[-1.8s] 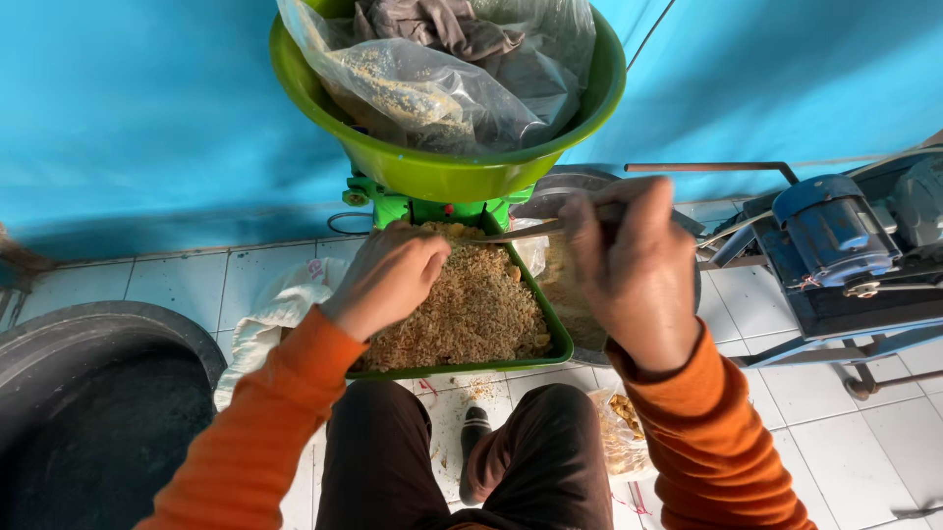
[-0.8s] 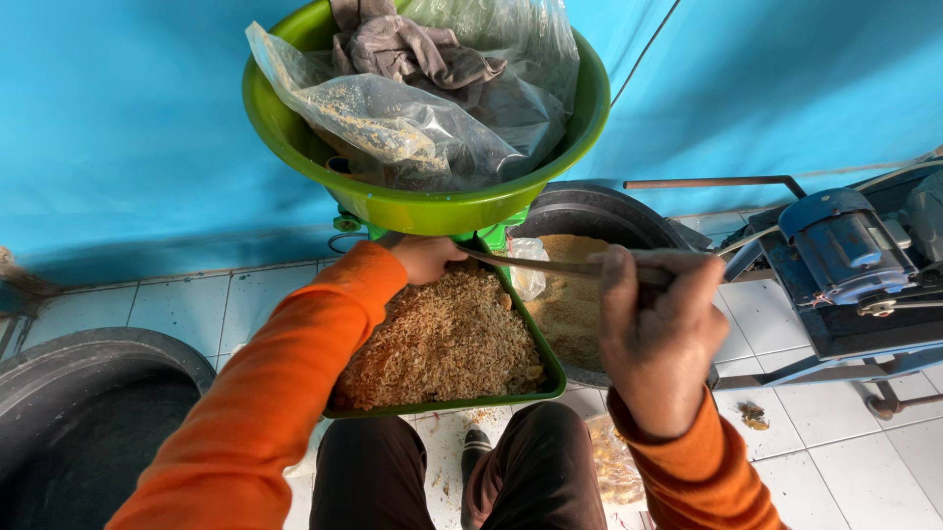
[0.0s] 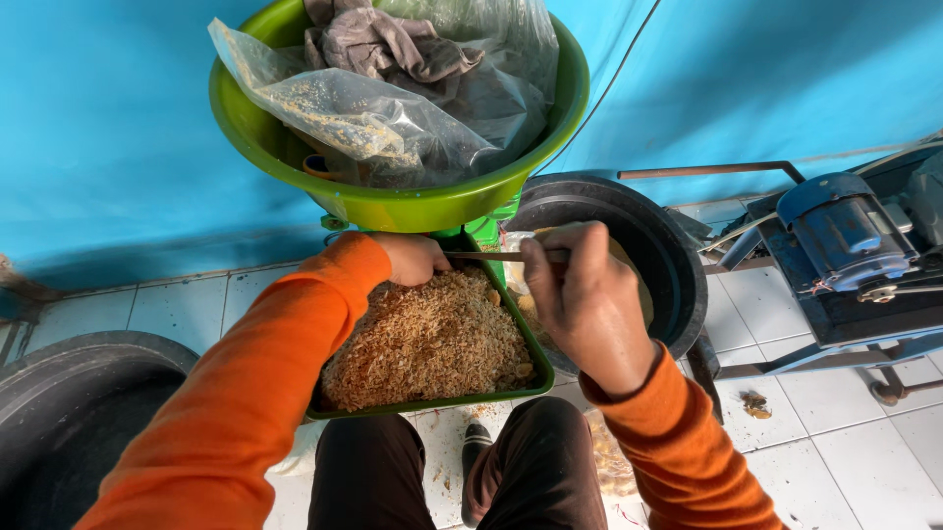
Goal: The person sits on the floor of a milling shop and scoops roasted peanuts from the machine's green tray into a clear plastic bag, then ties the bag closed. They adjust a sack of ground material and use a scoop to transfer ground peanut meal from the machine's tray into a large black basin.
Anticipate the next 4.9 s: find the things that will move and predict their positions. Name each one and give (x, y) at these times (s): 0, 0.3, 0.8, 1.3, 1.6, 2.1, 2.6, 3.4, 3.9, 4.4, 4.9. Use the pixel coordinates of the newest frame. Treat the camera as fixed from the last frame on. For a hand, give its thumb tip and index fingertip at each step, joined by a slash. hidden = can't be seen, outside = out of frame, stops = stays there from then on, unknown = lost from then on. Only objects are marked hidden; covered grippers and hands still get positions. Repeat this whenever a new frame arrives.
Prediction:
long wooden spatula: (510, 256) (500, 239) (494, 279) (481, 263) (477, 273) (512, 284) (476, 275) (482, 287) (489, 296) (505, 284) (474, 289)
left hand: (418, 268)/(448, 270) (416, 275)/(454, 278) (407, 261)/(438, 252) (403, 259)/(430, 257) (416, 262)/(442, 253) (431, 259)/(454, 255) (406, 250)/(432, 245) (402, 330)/(382, 295) (409, 338)/(390, 305) stops
right hand: (537, 245)/(572, 247) (513, 215)/(546, 207) (503, 281)/(533, 272) (507, 268)/(540, 262) (498, 277)/(529, 269) (552, 289)/(586, 293) (502, 284)/(531, 279) (501, 306)/(524, 302) (519, 319)/(538, 316) (554, 268)/(583, 268) (512, 311)/(529, 309)

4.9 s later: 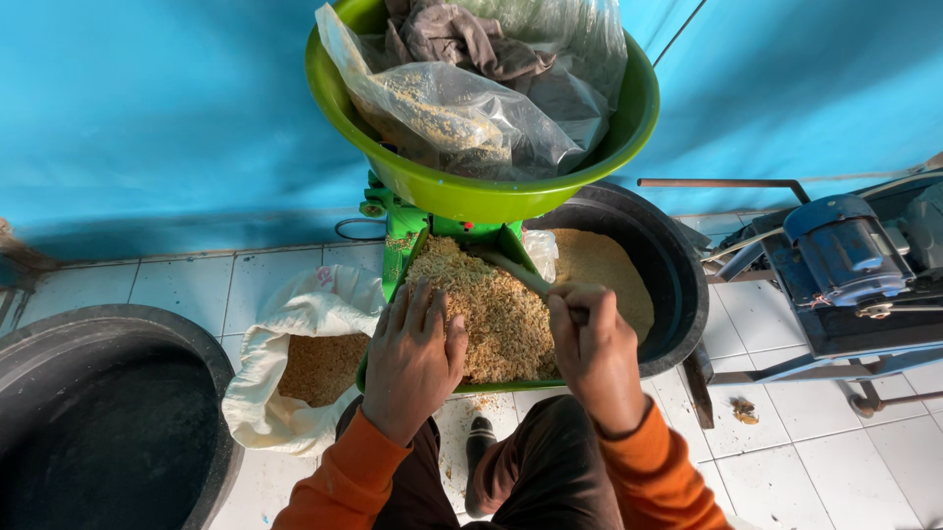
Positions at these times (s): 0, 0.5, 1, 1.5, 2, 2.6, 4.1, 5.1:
long wooden spatula: (530, 280) (576, 277) (554, 281) (534, 258) (565, 281) (544, 285) (561, 282) (539, 273)
right hand: (565, 302)/(584, 301) (643, 273)/(669, 280) (604, 275)/(634, 277) (568, 257)/(596, 253) (602, 274)/(634, 275) (584, 292)/(616, 296) (590, 289)/(621, 292) (571, 290)/(597, 289)

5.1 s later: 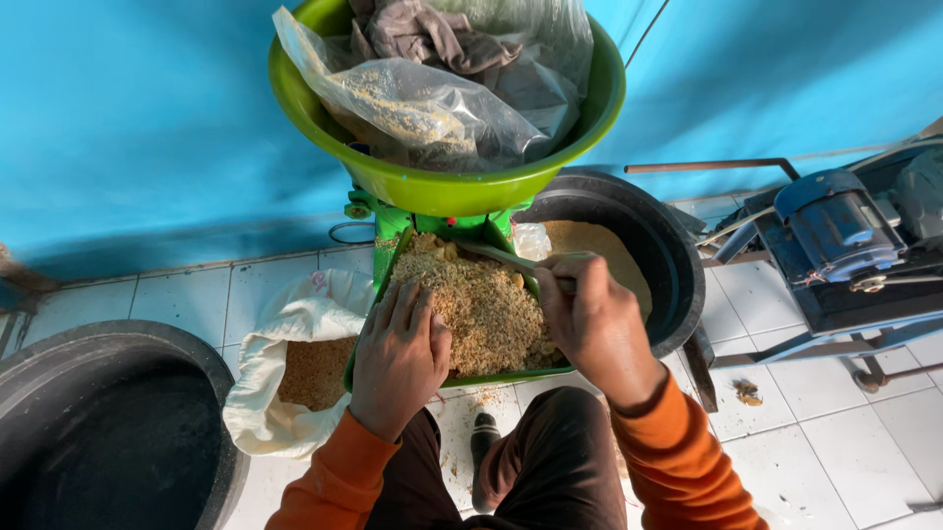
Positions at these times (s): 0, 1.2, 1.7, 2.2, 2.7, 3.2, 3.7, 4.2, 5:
long wooden spatula: (516, 262) (521, 275) (512, 275) (506, 273) (549, 282) (518, 272) (556, 285) (517, 275) (523, 283)
left hand: (435, 322)/(424, 292) (434, 322)/(424, 291) (435, 324)/(425, 295) (434, 325)/(424, 294) (435, 324)/(424, 295) (433, 324)/(423, 295) (434, 325)/(423, 296) (433, 325)/(424, 295) (444, 238)/(447, 233)
right hand: (549, 277)/(573, 274) (548, 286)/(576, 290) (538, 290)/(562, 291) (533, 302)/(554, 301) (592, 293)/(617, 292) (553, 292)/(573, 287) (613, 297)/(639, 298) (560, 295)/(579, 291) (558, 309)/(579, 304)

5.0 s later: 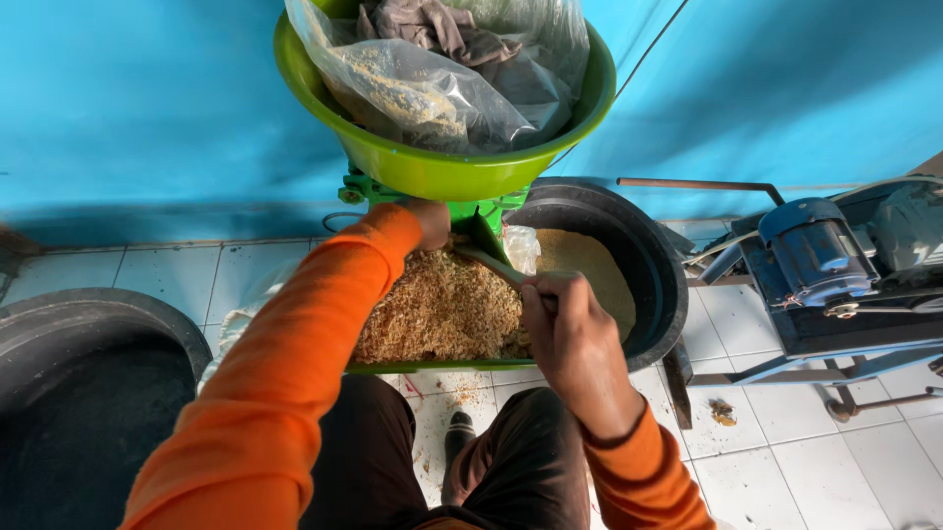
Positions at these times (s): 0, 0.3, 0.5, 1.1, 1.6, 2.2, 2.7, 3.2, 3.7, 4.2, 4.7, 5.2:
long wooden spatula: (502, 269) (502, 263) (498, 264) (538, 252) (499, 230) (494, 253) (502, 270) (487, 267) (486, 250) (485, 266) (515, 269) (494, 266)
left hand: (435, 232)/(439, 228) (444, 227)/(458, 225) (430, 237)/(436, 241) (445, 237)/(451, 235) (427, 241)/(442, 242) (418, 243)/(428, 229) (424, 303)/(403, 265) (426, 302)/(403, 267) stops
right hand: (534, 298)/(554, 294) (536, 278)/(558, 276) (526, 270)/(548, 270) (596, 247)/(624, 258) (534, 219)/(560, 219) (519, 256)/(537, 250) (535, 289)/(554, 292) (511, 297)/(527, 298) (523, 266)/(543, 262) (508, 296)/(524, 294) (554, 286)/(575, 291) (526, 292)/(540, 293)

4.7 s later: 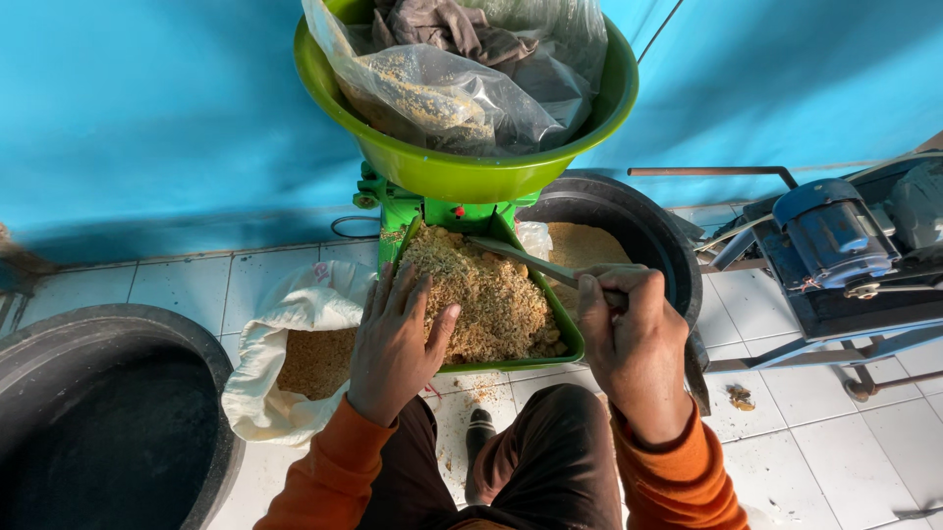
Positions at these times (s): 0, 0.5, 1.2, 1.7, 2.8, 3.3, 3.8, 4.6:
long wooden spatula: (542, 266) (519, 265) (534, 261) (519, 273) (548, 283) (541, 278) (520, 266) (569, 287)
left hand: (452, 309)/(426, 276) (452, 309)/(424, 276) (453, 309)/(426, 279) (453, 311)/(427, 280) (447, 228)/(451, 226) (433, 233)/(436, 234) (446, 232)/(442, 230) (456, 256)/(450, 268)
right hand: (583, 282)/(605, 286) (553, 289)/(568, 290) (567, 260)/(588, 256) (548, 305)/(564, 302) (591, 314)/(609, 315) (568, 298)/(592, 298) (547, 300)/(565, 294) (630, 317)/(652, 317)

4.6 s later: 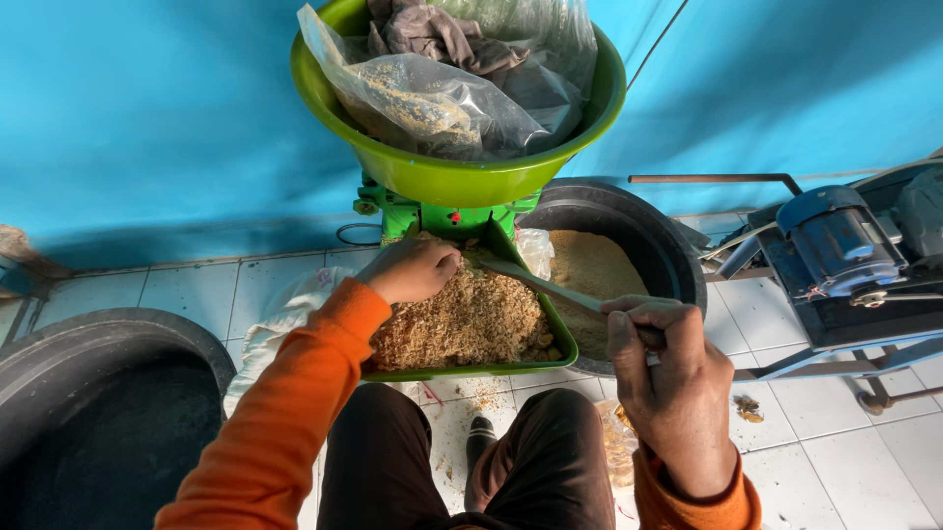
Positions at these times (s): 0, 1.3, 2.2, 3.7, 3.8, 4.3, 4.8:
long wooden spatula: (557, 290) (506, 272) (555, 272) (582, 312) (583, 316) (603, 324) (604, 331)
left hand: (453, 261)/(447, 273) (437, 326)/(433, 318) (440, 323)/(429, 317) (430, 327)/(424, 322) (426, 328)/(419, 322) (419, 318)/(410, 313) (431, 281)/(431, 279)
right hand: (616, 320)/(639, 320) (543, 302)/(554, 297) (596, 266)/(622, 266) (701, 366)/(707, 373) (705, 368)/(709, 375) (729, 381)/(733, 390) (726, 387)/(731, 398)

